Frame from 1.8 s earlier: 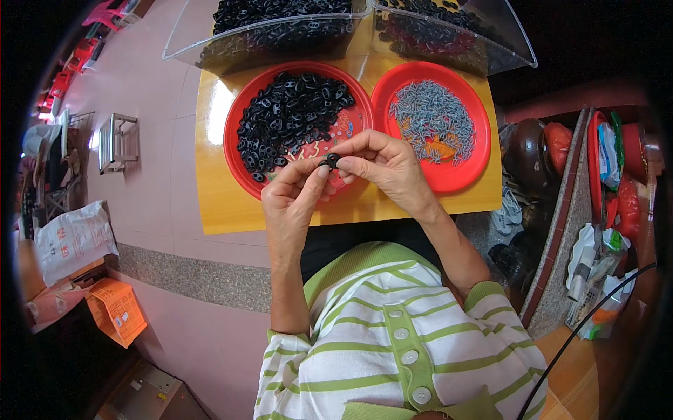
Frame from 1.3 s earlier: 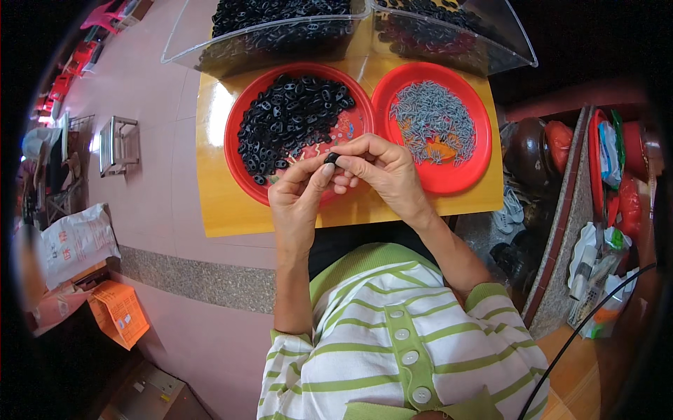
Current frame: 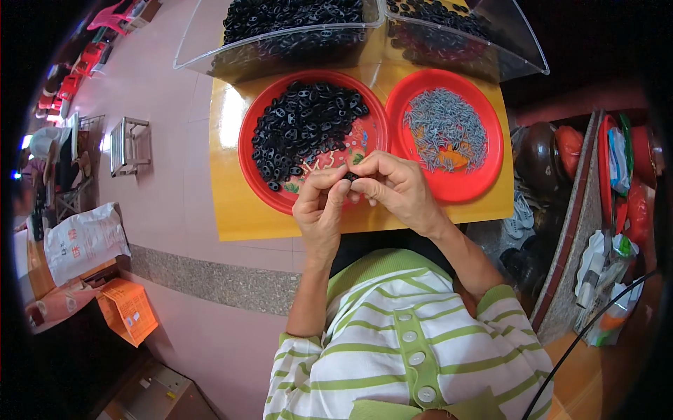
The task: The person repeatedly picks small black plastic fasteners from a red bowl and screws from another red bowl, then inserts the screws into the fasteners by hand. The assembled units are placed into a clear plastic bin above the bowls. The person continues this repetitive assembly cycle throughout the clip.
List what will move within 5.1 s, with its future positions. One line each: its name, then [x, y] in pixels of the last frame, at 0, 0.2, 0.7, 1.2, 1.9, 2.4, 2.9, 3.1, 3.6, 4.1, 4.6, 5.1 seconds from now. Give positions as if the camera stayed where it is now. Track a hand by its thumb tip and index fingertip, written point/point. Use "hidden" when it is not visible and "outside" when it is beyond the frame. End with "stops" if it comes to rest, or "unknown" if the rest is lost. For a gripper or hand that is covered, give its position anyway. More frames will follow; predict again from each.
black plastic fastener half: [349, 177] [349, 176] [477, 8] hidden hidden hidden hidden hidden hidden hidden hidden hidden
black plastic fastener half: [351, 176] [351, 174] [477, 8] hidden hidden hidden hidden hidden hidden hidden hidden hidden
black plastic fastener half: hidden hidden hidden [288, 152] [330, 163] [352, 159] [356, 171] [358, 171] [359, 173] [350, 174] stops
small grey screw: hidden hidden hidden hidden [403, 158] [360, 191] [362, 187] [369, 169] [361, 168] hidden hidden hidden
left hand: [344, 183]/[341, 168] [344, 181]/[343, 166] [298, 141]/[287, 132] [299, 138]/[293, 132] [323, 169]/[330, 155] [339, 169]/[345, 158] [350, 173]/[354, 164] [353, 176]/[360, 168] [351, 174]/[360, 169] [346, 178]/[351, 172] stops
right hand: [358, 184]/[353, 175] [360, 180]/[353, 173] [480, 17]/[484, 6] [417, 151]/[418, 146] [412, 160]/[415, 155] [372, 195]/[373, 186] [375, 189]/[376, 180] [378, 174]/[377, 167] [373, 170]/[370, 164] [373, 171]/[368, 163] [425, 123]/[424, 117] [341, 108]/[351, 97]

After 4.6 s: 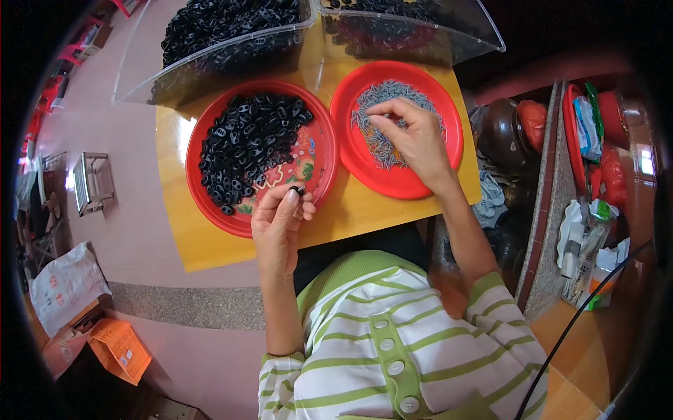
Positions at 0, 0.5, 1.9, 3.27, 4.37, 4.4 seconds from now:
black plastic fastener half: [298, 190] [300, 191] hidden [298, 173] [309, 175] [308, 174]
black plastic fastener half: hidden [289, 110] [315, 172] [301, 169] [309, 174] [309, 173]
right hand: [374, 120]/[372, 114] [284, 117]/[293, 104] [328, 175]/[318, 164] [313, 174]/[304, 167] [313, 193]/[314, 166] [314, 193]/[314, 167]

